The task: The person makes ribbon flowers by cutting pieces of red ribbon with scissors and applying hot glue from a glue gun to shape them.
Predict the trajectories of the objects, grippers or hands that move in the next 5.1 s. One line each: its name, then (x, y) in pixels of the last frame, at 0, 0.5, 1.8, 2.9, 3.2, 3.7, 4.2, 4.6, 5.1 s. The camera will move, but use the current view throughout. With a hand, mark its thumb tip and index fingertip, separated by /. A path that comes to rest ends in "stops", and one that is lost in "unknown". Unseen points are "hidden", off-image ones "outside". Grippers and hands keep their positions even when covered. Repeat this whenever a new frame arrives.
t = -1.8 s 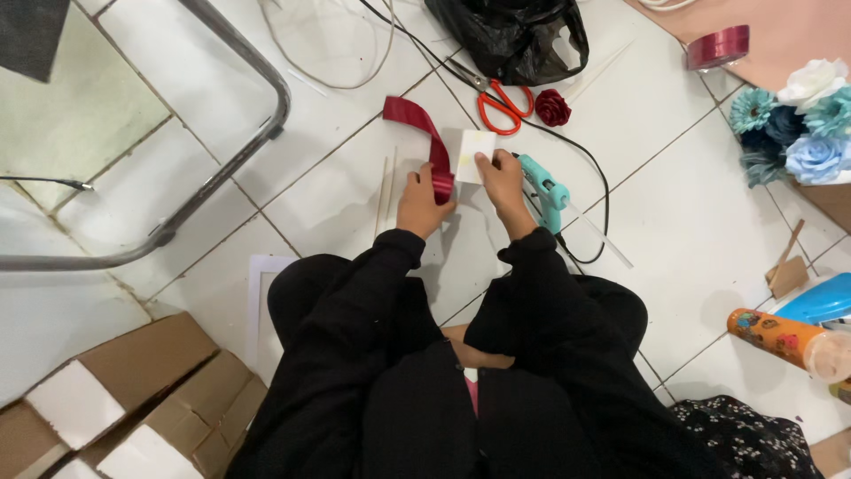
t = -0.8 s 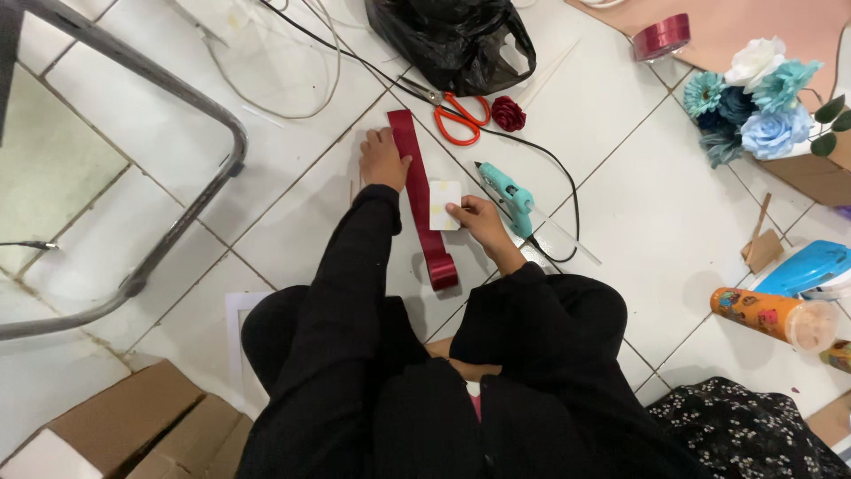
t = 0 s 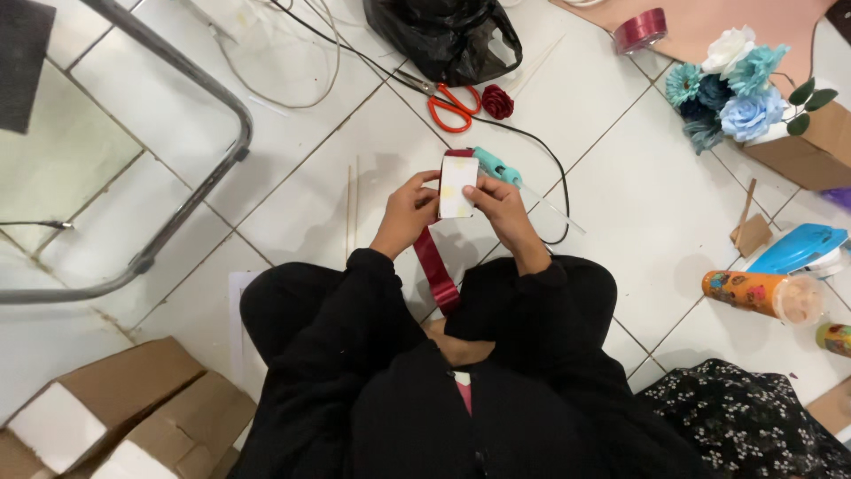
red satin ribbon with unrolled tail: (432, 263) (441, 305) (442, 322) (449, 323) (451, 306) (442, 317) (442, 297) (446, 284) (450, 294)
small white card: (457, 186) (461, 229) (468, 231) (471, 226) (466, 212) (451, 241) (460, 219) (459, 204) (463, 214)
left hand: (444, 200)/(445, 176) (457, 233)/(456, 210) (457, 235)/(453, 231) (472, 257)/(474, 240) (455, 232)/(460, 222) (441, 221)/(447, 220) (458, 231)/(455, 194) (452, 231)/(449, 210) (458, 239)/(459, 229)
right hand: (459, 187)/(462, 192) (461, 230)/(472, 233) (484, 224)/(486, 206) (485, 218)/(487, 201) (483, 216)/(486, 203) (470, 275)/(457, 274) (475, 224)/(484, 196) (464, 220)/(467, 210) (467, 206)/(476, 166)

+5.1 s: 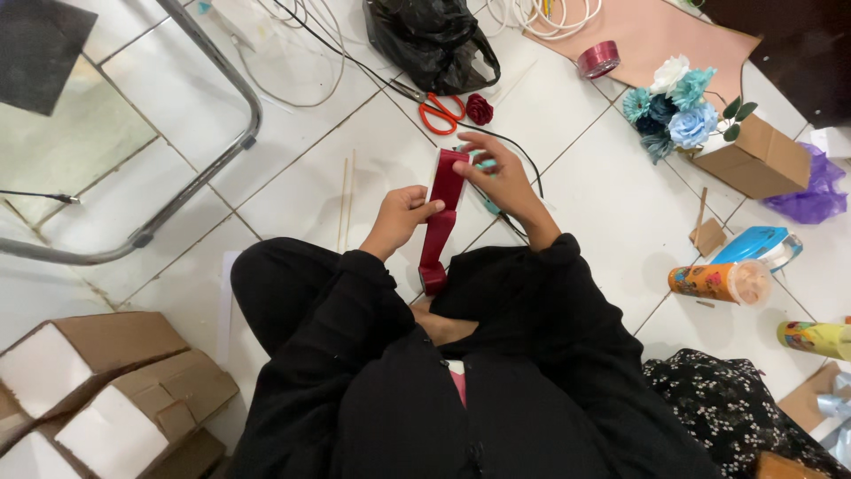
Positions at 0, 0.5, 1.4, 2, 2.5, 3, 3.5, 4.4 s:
left hand: (445, 205)/(445, 199) (442, 211)/(442, 208) (441, 211)/(441, 210) (451, 202)/(452, 193) (451, 201)/(457, 198) (448, 207)/(449, 202) (453, 195)/(454, 194) (433, 176)/(445, 173)
right hand: (453, 167)/(461, 135) (436, 140)/(464, 153) (428, 138)/(464, 149) (419, 152)/(459, 155) (440, 116)/(473, 146) (419, 149)/(460, 150) (458, 135)/(456, 136) (450, 220)/(444, 216)

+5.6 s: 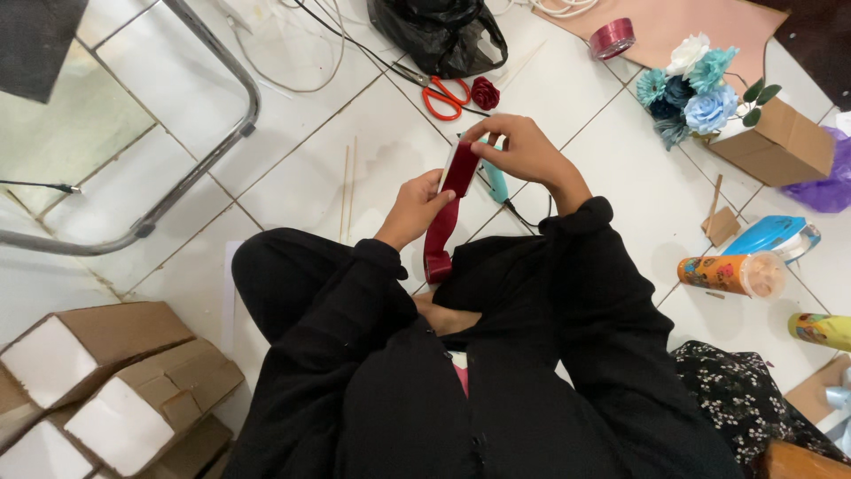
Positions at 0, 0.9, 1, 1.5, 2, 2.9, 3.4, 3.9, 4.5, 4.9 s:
small white card: (460, 169) (479, 175) (482, 178) (477, 177) (473, 173) (448, 175) (456, 184) (451, 181) (459, 184) (451, 182)
left hand: (454, 196)/(461, 177) (475, 196)/(472, 203) (471, 197)/(472, 199) (474, 198)/(477, 195) (471, 190)/(478, 184) (445, 181)/(452, 170) (450, 188)/(460, 177) (438, 165)/(448, 178) (452, 172)/(454, 172) (440, 167)/(446, 186)
right hand: (471, 145)/(464, 138) (462, 128)/(487, 138) (447, 135)/(486, 141) (443, 129)/(481, 134) (441, 138)/(477, 141) (449, 199)/(445, 199) (426, 132)/(457, 143) (435, 179)/(461, 193) (432, 133)/(466, 145) (433, 180)/(458, 194)

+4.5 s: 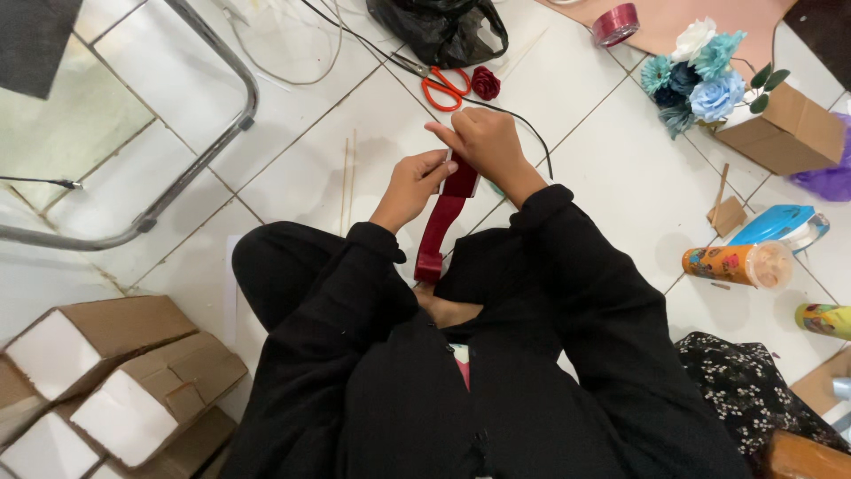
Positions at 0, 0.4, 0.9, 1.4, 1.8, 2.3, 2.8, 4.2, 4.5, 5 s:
small white card: (460, 177) (451, 175) (459, 186) (452, 168) (455, 184) (451, 167) (455, 177) (445, 170) (448, 181) (448, 165)
left hand: (453, 164)/(455, 165) (441, 160)/(447, 179) (452, 165)/(459, 167) (442, 167)/(448, 161) (452, 166)/(459, 158) (439, 172)/(443, 160) (444, 167)/(458, 175) (442, 168)/(452, 159) (441, 173)/(451, 159) (443, 179)/(443, 177)
right hand: (432, 125)/(467, 137) (434, 173)/(459, 187) (429, 135)/(465, 143) (422, 195)/(444, 196) (432, 131)/(459, 144) (426, 188)/(443, 194) (442, 120)/(467, 143) (433, 176)/(450, 185) (453, 157)/(452, 151) (453, 151)/(456, 143)

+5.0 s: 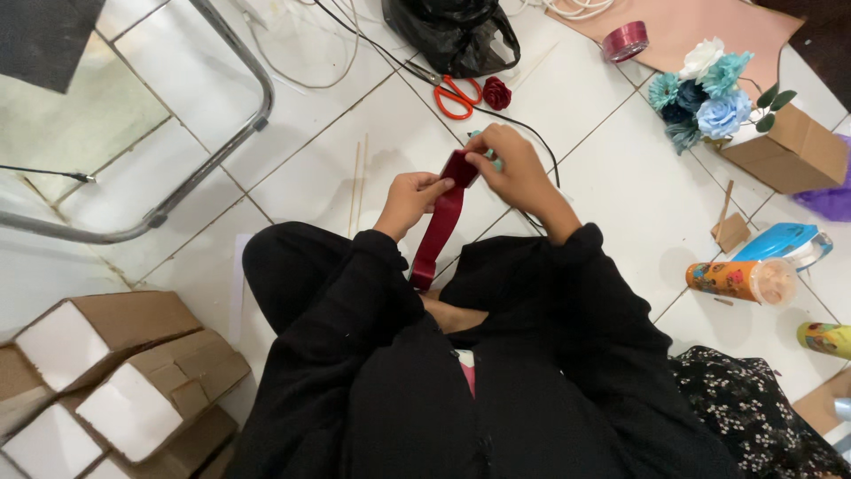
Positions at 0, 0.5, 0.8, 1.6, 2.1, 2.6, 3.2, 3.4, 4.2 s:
left hand: (453, 183)/(453, 182) (436, 182)/(430, 156) (443, 178)/(448, 158) (444, 183)/(449, 164) (427, 161)/(448, 165) (450, 182)/(455, 164) (443, 180)/(446, 154) (445, 174)/(449, 166) (445, 169)/(450, 169)
right hand: (465, 157)/(468, 149) (447, 203)/(447, 188) (462, 161)/(458, 155) (468, 180)/(471, 162) (461, 190)/(457, 187) (469, 170)/(470, 152) (461, 186)/(469, 151) (466, 172)/(472, 159) (468, 172)/(473, 158)

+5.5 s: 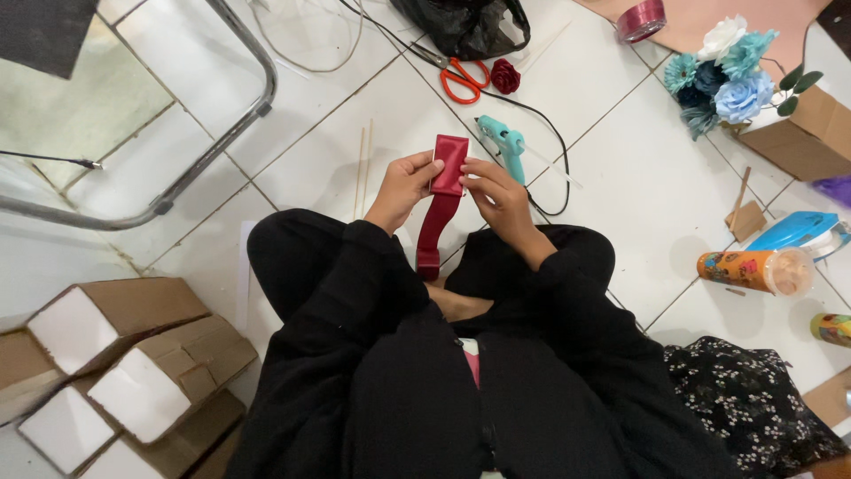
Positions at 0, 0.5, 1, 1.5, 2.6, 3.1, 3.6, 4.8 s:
red satin ribbon with unrolled tail: (433, 226) (433, 224) (426, 214) (414, 199) (419, 215) (420, 221) (424, 224) (411, 212)
small white card: (449, 165) (444, 152) (426, 137) (394, 106) (429, 125) (436, 134) (447, 134) (408, 127)
orange-handled scissors: (453, 72) (453, 72) (453, 72) (451, 68) (480, 169) (480, 181) (480, 179) (464, 118)
left hand: (445, 161)/(449, 154) (438, 150)/(436, 130) (422, 170)/(428, 154) (397, 151)/(396, 123) (421, 175)/(425, 142) (421, 187)/(431, 151) (431, 188)/(441, 151) (402, 151)/(397, 128)
right hand: (464, 181)/(456, 180) (454, 169)/(456, 160) (437, 154)/(441, 148) (465, 92)/(464, 70) (465, 190)/(462, 179) (465, 196)/(462, 193) (465, 195)/(462, 195) (438, 125)/(450, 104)

